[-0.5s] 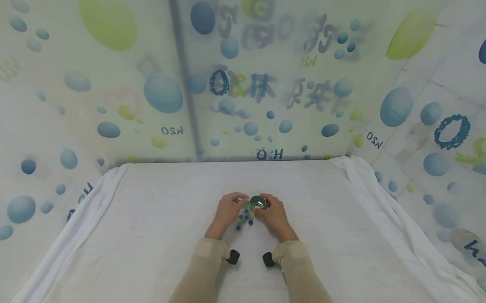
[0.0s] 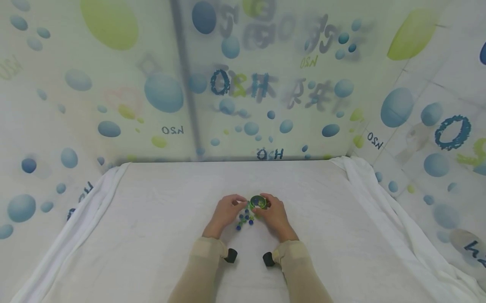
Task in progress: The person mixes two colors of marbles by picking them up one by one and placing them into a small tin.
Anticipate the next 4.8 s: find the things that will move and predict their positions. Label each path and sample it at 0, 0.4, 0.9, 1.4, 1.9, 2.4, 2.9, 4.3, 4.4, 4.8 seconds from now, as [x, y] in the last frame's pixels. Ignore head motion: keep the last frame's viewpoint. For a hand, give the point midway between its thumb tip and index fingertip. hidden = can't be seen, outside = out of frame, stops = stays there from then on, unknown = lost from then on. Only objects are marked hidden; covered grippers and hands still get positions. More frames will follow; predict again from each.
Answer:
blue glass marble: [241, 216] [241, 216] [241, 216] [242, 216] [241, 216] [242, 215] [243, 213] [253, 201] stops
left hand: [242, 202] [241, 208] [238, 215] [237, 216] [237, 215] [237, 216] [239, 214] [246, 198] stops

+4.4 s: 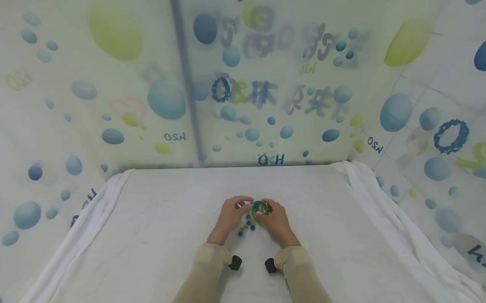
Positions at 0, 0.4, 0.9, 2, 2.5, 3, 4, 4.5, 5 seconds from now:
left hand: [248, 202] [250, 202] [250, 200] [245, 205] [245, 209] [244, 211] [244, 214] stops

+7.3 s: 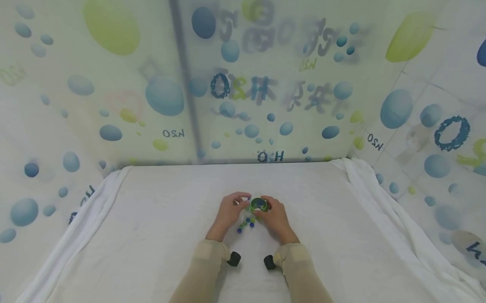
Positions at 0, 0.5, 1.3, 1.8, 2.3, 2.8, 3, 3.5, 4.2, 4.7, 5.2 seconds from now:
left hand: [246, 199] [247, 198] [250, 198] [249, 197] [243, 198] [240, 204] [241, 209] [238, 220] [234, 231] stops

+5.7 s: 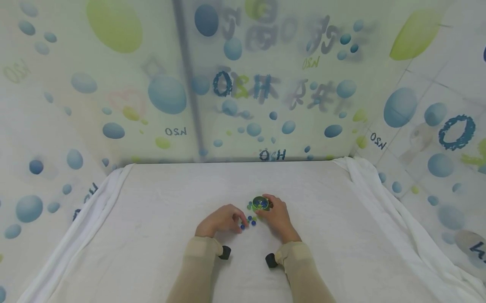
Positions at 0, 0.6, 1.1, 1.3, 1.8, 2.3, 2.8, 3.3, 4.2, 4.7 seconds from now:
blue glass marble: [242, 226] [243, 225] [246, 220] [246, 218] [246, 213] [246, 207] [245, 203] [249, 203] [254, 199] [257, 202]
left hand: [239, 229] [241, 228] [242, 223] [242, 220] [243, 215] [243, 208] [242, 204] [244, 202] [250, 198] [252, 198]

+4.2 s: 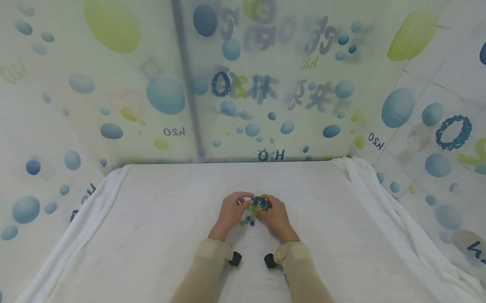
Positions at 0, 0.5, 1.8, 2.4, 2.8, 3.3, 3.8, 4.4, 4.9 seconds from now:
left hand: [248, 199] [250, 198] [246, 207] [244, 214] [243, 218] [240, 222] [240, 223] [238, 222] [238, 219]

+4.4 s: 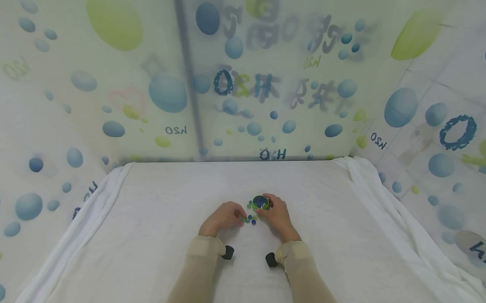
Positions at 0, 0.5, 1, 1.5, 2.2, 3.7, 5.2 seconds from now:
green glass marble: [245, 219] [244, 217] [245, 213] [245, 208] [247, 203] [256, 199] hidden
left hand: [240, 221] [239, 218] [239, 215] [240, 211] [244, 203] [253, 199] [248, 203]

